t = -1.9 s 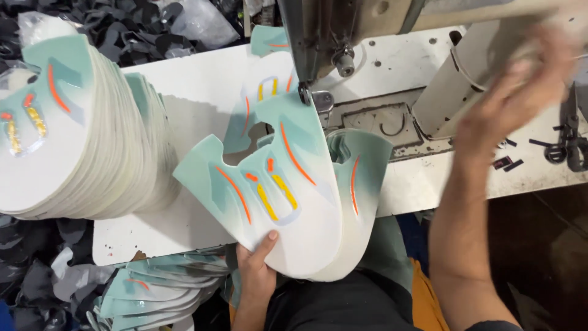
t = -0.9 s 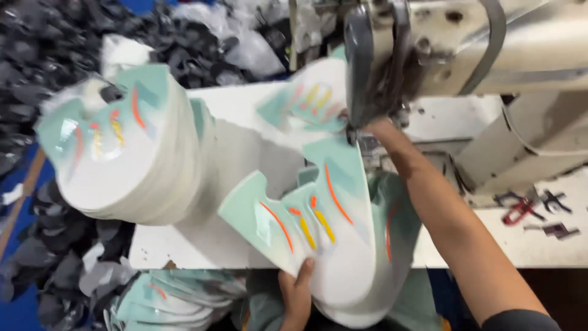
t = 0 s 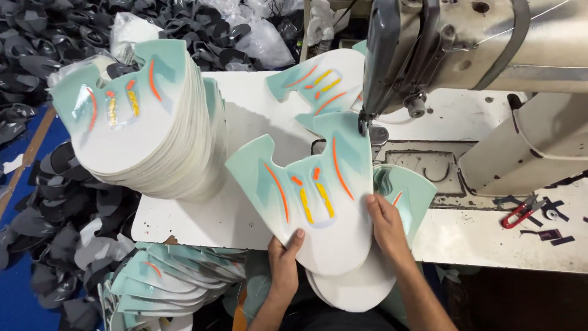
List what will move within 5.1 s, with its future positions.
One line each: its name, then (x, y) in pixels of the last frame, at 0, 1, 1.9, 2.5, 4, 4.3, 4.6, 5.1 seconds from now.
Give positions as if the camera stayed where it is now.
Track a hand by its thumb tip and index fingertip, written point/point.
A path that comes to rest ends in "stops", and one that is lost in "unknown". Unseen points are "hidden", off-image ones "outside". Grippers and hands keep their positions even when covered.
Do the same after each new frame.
mint and white shoe upper: (314, 199) (309, 188) (306, 130) (302, 100) (309, 153) stops
left hand: (302, 231)/(298, 219) (289, 209)/(280, 188) (288, 149)/(279, 134) (289, 123)/(280, 113) (333, 231)/(317, 202) (335, 230)/(326, 207) (338, 227)/(330, 208) (338, 228)/(331, 209)
right hand: (370, 197)/(362, 205) (367, 158)/(362, 174) (364, 139)/(353, 153) (365, 137)/(353, 152) (362, 151)/(354, 152) (363, 154)/(352, 159) (365, 157)/(352, 164) (365, 158)/(353, 164)

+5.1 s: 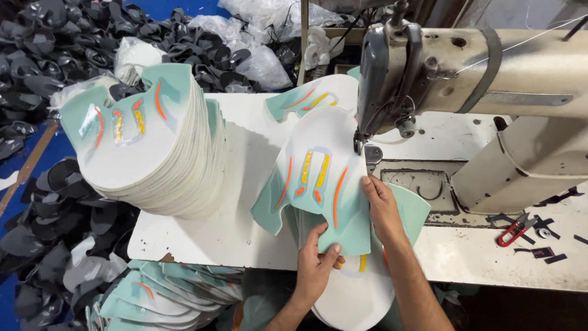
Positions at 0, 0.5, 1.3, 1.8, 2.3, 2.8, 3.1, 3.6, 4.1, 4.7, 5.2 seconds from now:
mint and white shoe upper: (315, 171) (316, 169) (316, 171) (319, 163) (320, 170) (322, 169) (321, 167) (322, 165) stops
left hand: (339, 245)/(332, 226) (339, 244)/(333, 226) (334, 243)/(331, 229) (332, 234)/(321, 212) (341, 229)/(330, 212) (340, 233)/(333, 217) (337, 239)/(337, 232) (337, 238)/(338, 235) (338, 238)/(338, 234) (339, 237)/(338, 235) (336, 234)/(332, 222)
right hand: (366, 178)/(354, 183) (368, 177)/(354, 182) (365, 181)/(354, 188) (370, 182)/(366, 186) (368, 180)/(359, 191) (368, 179)/(356, 185) (368, 179)/(357, 181) (367, 179)/(357, 186) stops

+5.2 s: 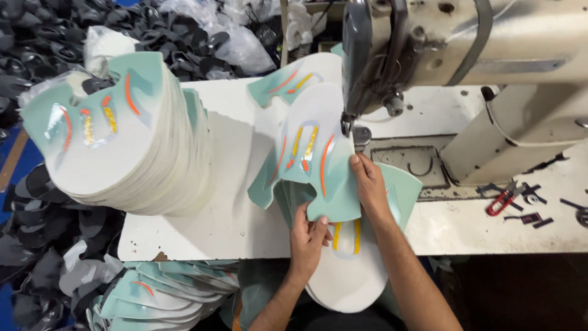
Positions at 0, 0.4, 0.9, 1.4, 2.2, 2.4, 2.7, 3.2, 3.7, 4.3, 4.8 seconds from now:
mint and white shoe upper: (304, 143) (307, 146) (304, 143) (313, 145) (311, 130) (311, 123) (312, 117) (310, 108) (314, 103) stops
mint and white shoe upper: (346, 236) (346, 236) (346, 236) (346, 236) (346, 236) (346, 236) (346, 236) (346, 236) (356, 221) (332, 249) (315, 226)
left hand: (325, 217)/(320, 205) (324, 220)/(319, 207) (323, 217)/(319, 208) (321, 208)/(319, 198) (320, 166)/(310, 155) (320, 151)/(311, 138) (321, 131)/(312, 122) (315, 119)/(304, 111) (336, 262)/(299, 225) (301, 300)/(291, 263) (290, 275)/(284, 247)
right hand: (354, 157)/(344, 165) (351, 158)/(340, 163) (379, 189)/(370, 196) (357, 167)/(352, 163) (347, 161)/(342, 165) (347, 156)/(342, 164) (365, 150)/(362, 145) (523, 130)/(580, 119) (386, 241)/(403, 215) (382, 196)/(381, 190) (347, 147)/(335, 163)

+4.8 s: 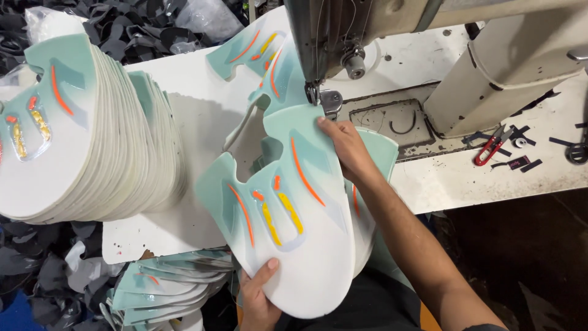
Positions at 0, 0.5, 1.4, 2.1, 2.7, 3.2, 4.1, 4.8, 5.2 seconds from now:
mint and white shoe upper: (272, 78) (272, 78) (247, 59) hidden hidden hidden hidden hidden hidden
mint and white shoe upper: (280, 217) (277, 195) (287, 185) (279, 186) (267, 150) (259, 110) (240, 111) (266, 144) (269, 133)
left hand: (274, 262)/(268, 232) (273, 234)/(268, 214) (287, 216)/(277, 205) (275, 221)/(266, 206) (260, 178)/(250, 162) (254, 138)/(243, 126) (267, 147)/(260, 133) (246, 196)/(272, 175) (302, 219)/(284, 188)
right hand: (322, 119)/(311, 138) (488, 58)/(520, 28) (288, 47)/(282, 24) (329, 159)/(328, 164) (322, 121)/(315, 135) (322, 114)/(311, 127) (322, 112)/(315, 132) (316, 122)/(308, 123) (320, 122)/(311, 125)

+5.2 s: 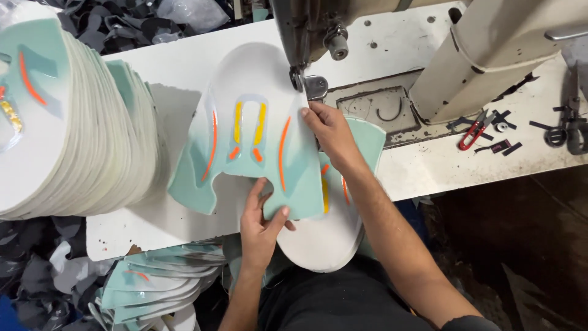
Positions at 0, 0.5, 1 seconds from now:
mint and white shoe upper: (249, 123) (256, 110) (263, 94)
left hand: (288, 211)/(269, 180) (290, 176)/(276, 154) (278, 138)/(263, 120)

